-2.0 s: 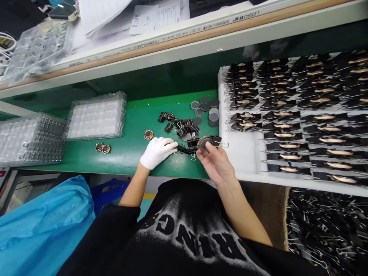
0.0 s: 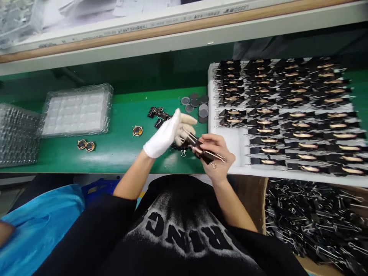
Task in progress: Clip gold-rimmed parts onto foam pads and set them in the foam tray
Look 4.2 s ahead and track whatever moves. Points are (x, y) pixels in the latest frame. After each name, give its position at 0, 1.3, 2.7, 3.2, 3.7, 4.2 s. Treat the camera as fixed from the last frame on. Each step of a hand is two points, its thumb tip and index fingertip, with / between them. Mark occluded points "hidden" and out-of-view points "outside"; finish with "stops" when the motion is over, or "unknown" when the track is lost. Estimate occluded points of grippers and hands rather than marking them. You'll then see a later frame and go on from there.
gold-rimmed watch case: (200, 152) (233, 131) stops
gold-rimmed watch case: (137, 131) (137, 131) (179, 140) (192, 152) (199, 150) (189, 151)
black binder clip: (208, 157) (242, 131) stops
black binder clip: (194, 143) (224, 131) stops
round black foam pad: hidden hidden (187, 139) (194, 151) (199, 151) (189, 153)
black binder clip: hidden hidden hidden hidden (164, 127) (186, 141)
left hand: (187, 111)/(196, 129) (172, 125)/(169, 117) (192, 149)/(185, 117) (196, 167)/(197, 141) (160, 121)/(159, 128) (177, 131)/(184, 132)
right hand: (194, 149)/(200, 145) (212, 154)/(204, 144) (184, 145)/(186, 136) (192, 154)/(191, 146) (198, 151)/(195, 145) (188, 154)/(187, 147)

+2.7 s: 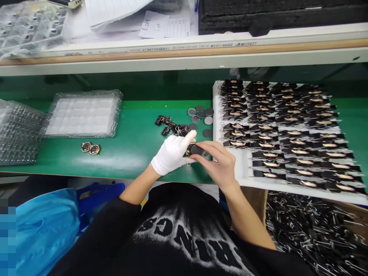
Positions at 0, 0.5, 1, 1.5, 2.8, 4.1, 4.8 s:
gold-rimmed watch case: (190, 150) (201, 162) (208, 161) (199, 161) (207, 156) (228, 167) (202, 165)
round black foam pad: (197, 150) (202, 161) (208, 161) (199, 163) (206, 157) (226, 168) (202, 165)
black binder clip: hidden hidden (173, 136) (196, 151) (199, 146) (223, 171) (198, 169)
black binder clip: hidden hidden hidden hidden hidden (169, 124) (169, 138)
left hand: (201, 159)/(198, 129) (204, 177)/(205, 152) (170, 130)/(167, 136) (189, 141)/(193, 142) (196, 114)/(198, 138) (168, 126)/(169, 125) (167, 132)/(156, 143)
right hand: (193, 154)/(196, 146) (201, 164)/(198, 156) (207, 161)/(203, 155) (197, 164)/(197, 157) (203, 157)/(206, 152) (231, 163)/(222, 164) (197, 163)/(196, 161)

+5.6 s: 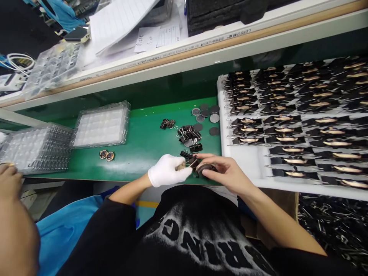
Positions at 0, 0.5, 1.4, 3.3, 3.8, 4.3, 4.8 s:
gold-rimmed watch case: (206, 169) (211, 170) (218, 161) hidden hidden hidden hidden
gold-rimmed watch case: hidden (94, 160) (94, 160) (94, 160) (112, 154) (132, 149) (142, 134)
gold-rimmed watch case: (103, 154) (103, 154) (103, 154) (103, 154) (103, 154) (135, 154) (139, 138)
gold-rimmed watch case: (110, 156) (110, 156) (110, 156) (110, 156) (110, 156) (139, 156) (144, 136)
round black foam pad: (207, 169) (210, 169) (218, 160) hidden hidden hidden hidden
black binder clip: (214, 169) (222, 169) (231, 162) hidden hidden hidden hidden
black binder clip: (194, 164) (200, 172) (210, 161) hidden hidden hidden hidden
left hand: (190, 169)/(177, 172) (194, 178)/(178, 179) (222, 164)/(211, 169) (199, 161)/(202, 148) (98, 157)/(91, 153) (143, 153)/(137, 144) (152, 138)/(141, 126)
right hand: (202, 171)/(199, 168) (209, 174)/(205, 169) (225, 175)/(223, 173) unknown

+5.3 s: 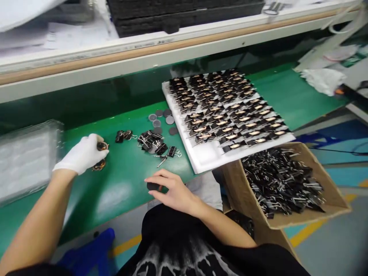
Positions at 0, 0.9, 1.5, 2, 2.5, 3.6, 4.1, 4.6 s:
gold-rimmed watch case: (102, 146) (172, 152) (174, 158) (173, 162) (183, 159) (181, 178) (164, 189) (162, 183)
round black foam pad: (154, 186) (177, 151) (175, 158) (174, 162) (183, 159) (181, 180) (164, 190) (162, 183)
black binder clip: (120, 136) (120, 136) (120, 136) (119, 136) (175, 150) (150, 178) (144, 179) (144, 179)
left hand: (108, 150)/(102, 143) (169, 149)/(177, 141) (163, 152)/(161, 146) (118, 131)/(106, 142) (167, 149)/(156, 164) (150, 173)/(132, 185) (140, 146)/(133, 141) (134, 145)/(127, 142)
right hand: (149, 192)/(143, 182) (180, 154)/(180, 146) (176, 159)/(176, 154) (174, 162)/(171, 157) (183, 159)/(180, 156) (180, 180)/(180, 176) (165, 189)/(162, 184) (163, 183)/(159, 179)

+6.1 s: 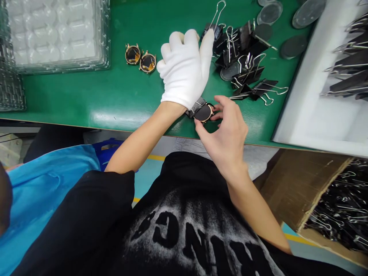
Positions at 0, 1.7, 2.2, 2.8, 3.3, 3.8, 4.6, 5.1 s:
gold-rimmed watch case: (204, 113) (231, 112) (239, 111) (253, 99) (246, 104) (248, 100) (241, 107) (216, 117)
round black foam pad: (203, 113) (230, 112) (238, 114) (253, 99) (243, 105) (243, 115) (241, 107) (215, 117)
black binder clip: (195, 108) (206, 110) (209, 108) (193, 75) (203, 62) stops
left hand: (209, 35)/(201, 47) (203, 76)/(203, 98) outside/(82, 33) (207, 58)/(181, 59) (239, 111)/(241, 92) (231, 122)/(218, 128) (199, 17)/(181, 42) (213, 62)/(182, 87)
right hand: (201, 118)/(211, 97) (222, 122)/(239, 96) (232, 110)/(233, 100) (283, 83)/(248, 91) (274, 96)/(252, 87) (272, 96)/(247, 90) (245, 105)/(241, 94) (215, 119)/(215, 106)

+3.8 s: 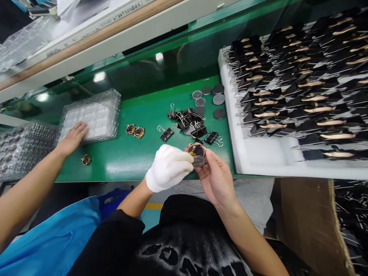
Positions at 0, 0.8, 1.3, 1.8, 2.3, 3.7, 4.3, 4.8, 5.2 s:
gold-rimmed watch case: (197, 151) (196, 155) (188, 161) (185, 163) (179, 164) (170, 156) (204, 151) (215, 157) (238, 144)
round black foam pad: (198, 160) (196, 155) (188, 162) (185, 163) (179, 164) (169, 156) (204, 150) (215, 161) (239, 143)
black binder clip: (167, 134) (167, 134) (167, 134) (167, 134) (167, 134) (171, 148) (221, 145) (236, 156) (259, 138)
black binder clip: (172, 115) (172, 115) (172, 115) (172, 115) (172, 115) (172, 115) (169, 108) (205, 149) (212, 146)
left hand: (192, 166)/(188, 171) (159, 118)/(156, 125) (175, 132)/(163, 145) (172, 128)/(167, 137) (172, 119)/(166, 120) (164, 134)/(167, 131) (169, 94)/(160, 104) (191, 161)/(179, 147) (205, 152)/(184, 152)
right hand: (206, 148)/(196, 145) (197, 154)/(195, 146) (187, 163)/(187, 153) (183, 163)/(187, 159) (177, 167)/(181, 160) (165, 157)/(173, 143) (197, 152)/(199, 143) (207, 163)/(214, 154) (234, 143)/(232, 142)

